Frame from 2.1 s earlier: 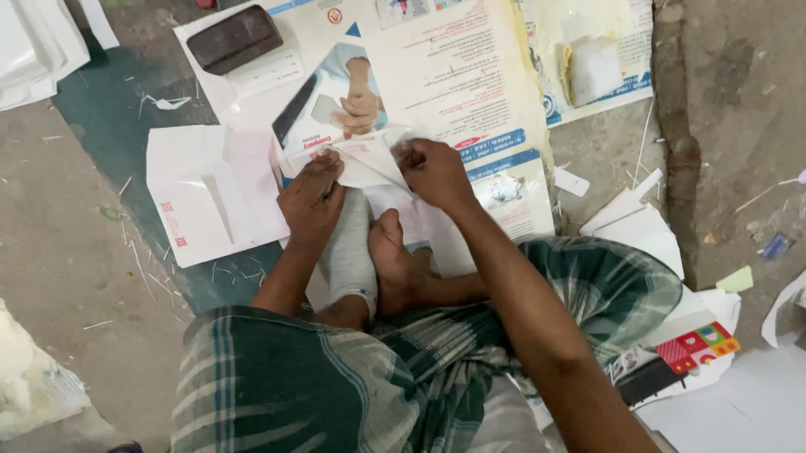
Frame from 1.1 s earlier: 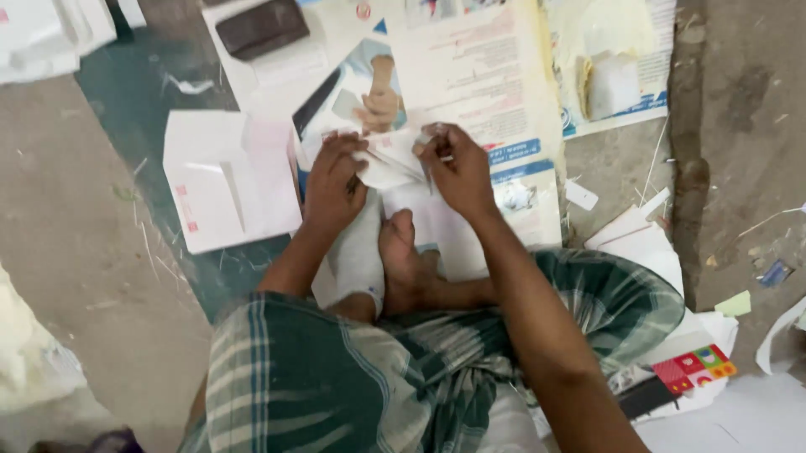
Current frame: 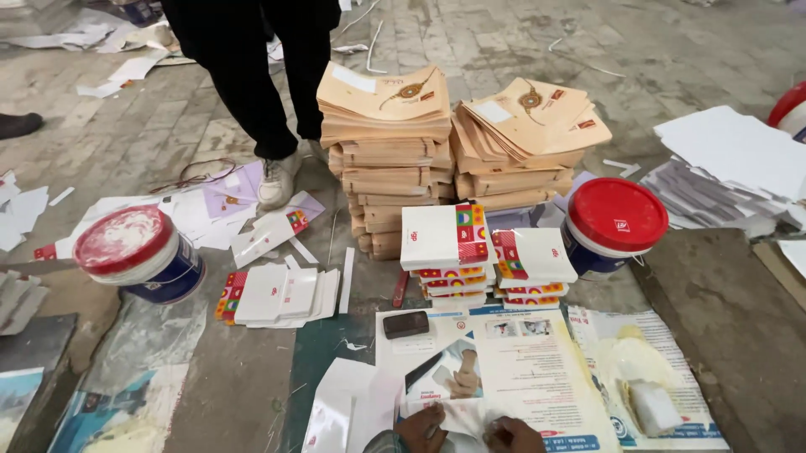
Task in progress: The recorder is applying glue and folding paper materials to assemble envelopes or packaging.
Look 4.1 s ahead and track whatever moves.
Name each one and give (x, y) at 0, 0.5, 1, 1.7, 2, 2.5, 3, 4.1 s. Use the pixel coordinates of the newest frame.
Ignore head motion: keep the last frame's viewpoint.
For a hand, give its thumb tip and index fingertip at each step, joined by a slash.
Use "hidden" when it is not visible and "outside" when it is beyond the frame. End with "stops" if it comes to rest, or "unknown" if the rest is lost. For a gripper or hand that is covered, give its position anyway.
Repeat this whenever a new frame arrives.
stack of white envelope blanks: (463, 424) (461, 408) (459, 410) (459, 412) (458, 404) (464, 413) stops
left hand: (445, 433)/(443, 413) (446, 402)/(450, 401) (442, 418)/(445, 402) (442, 420)/(445, 407) (438, 410)/(434, 393) (447, 413)/(444, 399) (446, 412)/(442, 399) (472, 425)/(470, 402)

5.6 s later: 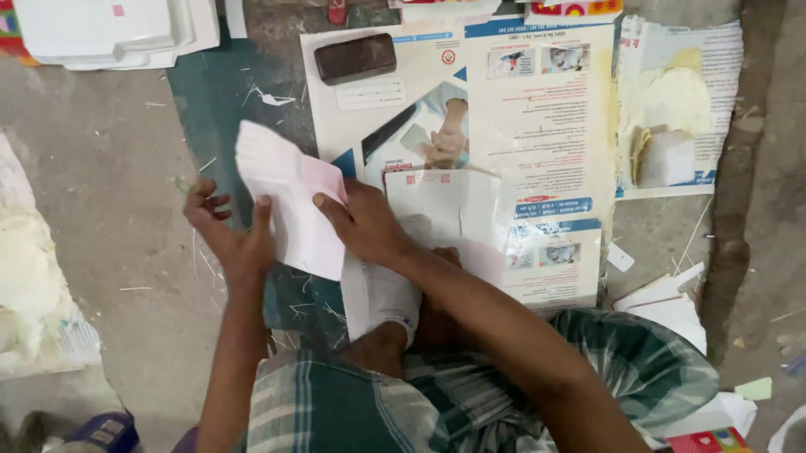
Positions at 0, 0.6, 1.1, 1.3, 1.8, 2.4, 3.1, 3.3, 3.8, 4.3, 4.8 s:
stack of white envelope blanks: (297, 204) (436, 178) (426, 178) (435, 218) (427, 212) (425, 212) stops
left hand: (262, 195)/(241, 179) (393, 201)/(387, 180) (370, 153)/(379, 117) (373, 190)/(390, 165) (379, 221)/(398, 192) (391, 234)/(394, 192) (397, 233)/(392, 191) (393, 233)/(393, 194) (381, 224)/(387, 200) (390, 235)/(391, 195) (387, 236)/(390, 199)
right hand: (323, 191)/(332, 192) (455, 207)/(460, 180) (460, 204)/(458, 223) (436, 268)/(449, 282) (482, 196)/(472, 185) (474, 202)/(475, 186) (468, 202)/(472, 184) (464, 205)/(467, 175) (463, 187)/(487, 155) (464, 202)/(466, 188) (469, 194)/(474, 183)

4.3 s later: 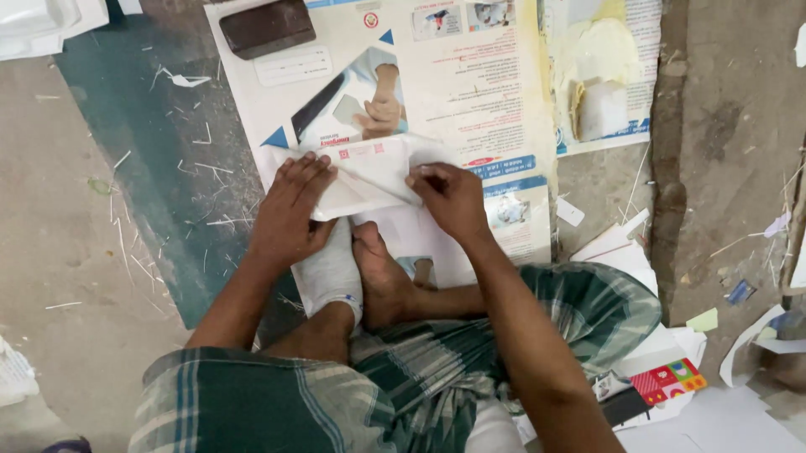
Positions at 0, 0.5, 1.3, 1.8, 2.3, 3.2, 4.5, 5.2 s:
stack of white envelope blanks: (370, 186) (370, 186) (372, 185) (374, 184) (374, 183) (375, 175) (366, 178) (364, 205)
left hand: (336, 211)/(334, 168) (334, 212)/(333, 172) (332, 209)/(333, 168) (341, 204)/(343, 162) (337, 203)/(338, 163) (342, 200)/(335, 156) (319, 185)/(328, 160) (332, 212)/(332, 187)
right hand: (413, 177)/(416, 163) (416, 167)/(422, 156) (405, 173)/(412, 153) (409, 175)/(416, 147) (409, 176)/(414, 156) (417, 161)/(413, 139) (411, 180)/(411, 167) (393, 201)/(404, 175)

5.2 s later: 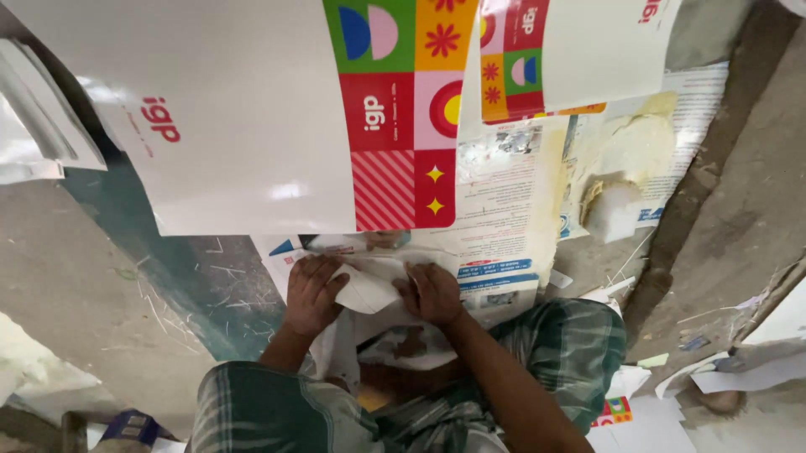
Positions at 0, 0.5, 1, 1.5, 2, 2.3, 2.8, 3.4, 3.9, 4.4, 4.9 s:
stack of white envelope blanks: (371, 287) (371, 275) (375, 269) (374, 267) (370, 265) (375, 259) (374, 263) (370, 264) (371, 258) (366, 257) (367, 267)
left hand: (344, 287)/(343, 274) (339, 274)/(340, 266) (332, 265)/(340, 256) (333, 260)/(336, 253) (332, 262)/(337, 253) (337, 262)/(337, 255) (333, 257)/(337, 253) (336, 263)/(335, 254) (336, 261)/(335, 254) (325, 259)/(332, 250) (332, 260)/(329, 251)
right hand: (399, 279)/(408, 262) (395, 265)/(412, 237) (400, 245)/(405, 227) (404, 251)/(405, 225) (400, 251)/(402, 232) (401, 249)/(406, 232) (404, 255)/(408, 227) (405, 250)/(403, 227) (399, 246)/(402, 226) (394, 251)/(396, 231) (392, 260)/(395, 240)

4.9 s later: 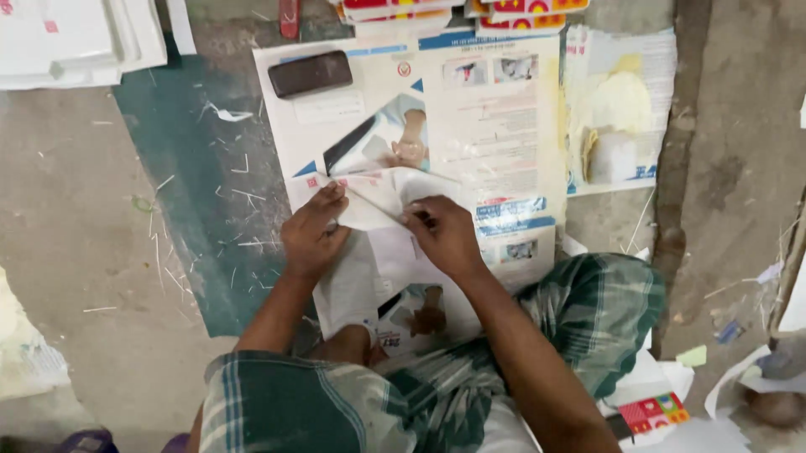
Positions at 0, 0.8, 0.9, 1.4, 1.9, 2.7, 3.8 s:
right hand: (404, 205)/(406, 188) (401, 203)/(402, 179) (404, 203)/(405, 184) (397, 198)/(399, 171) (399, 200)/(404, 179) (396, 192)/(397, 172) (399, 201)/(402, 186)

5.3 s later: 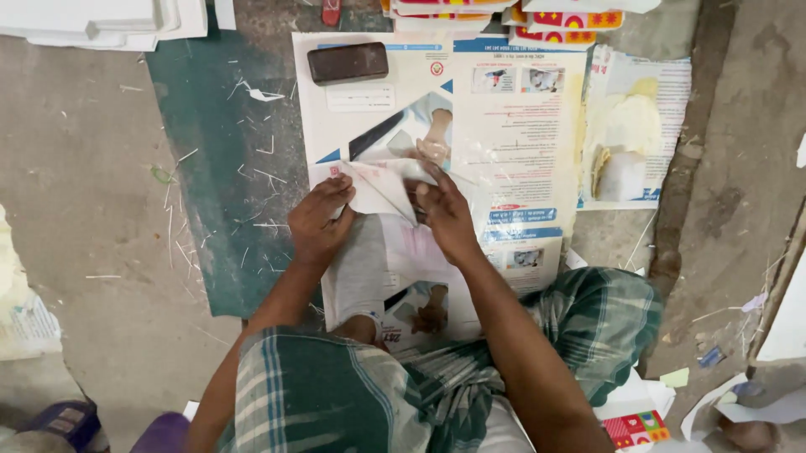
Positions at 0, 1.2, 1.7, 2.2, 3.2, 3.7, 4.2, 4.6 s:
stack of white envelope blanks: (387, 208) (386, 205) (384, 207) (386, 206) (380, 211) (416, 217) (428, 210) (416, 227)
left hand: (351, 200)/(350, 189) (354, 203)/(353, 192) (354, 201)/(352, 193) (348, 194)/(349, 185) (346, 189)/(313, 168) (418, 220)/(406, 154) (406, 203)/(402, 126) (413, 249)/(419, 213)
right hand: (409, 193)/(412, 170) (406, 192)/(413, 165) (404, 192)/(406, 179) (405, 194)/(407, 175) (397, 191)/(401, 169) (441, 206)/(447, 166) (468, 240)/(487, 232) (461, 235)/(478, 233)

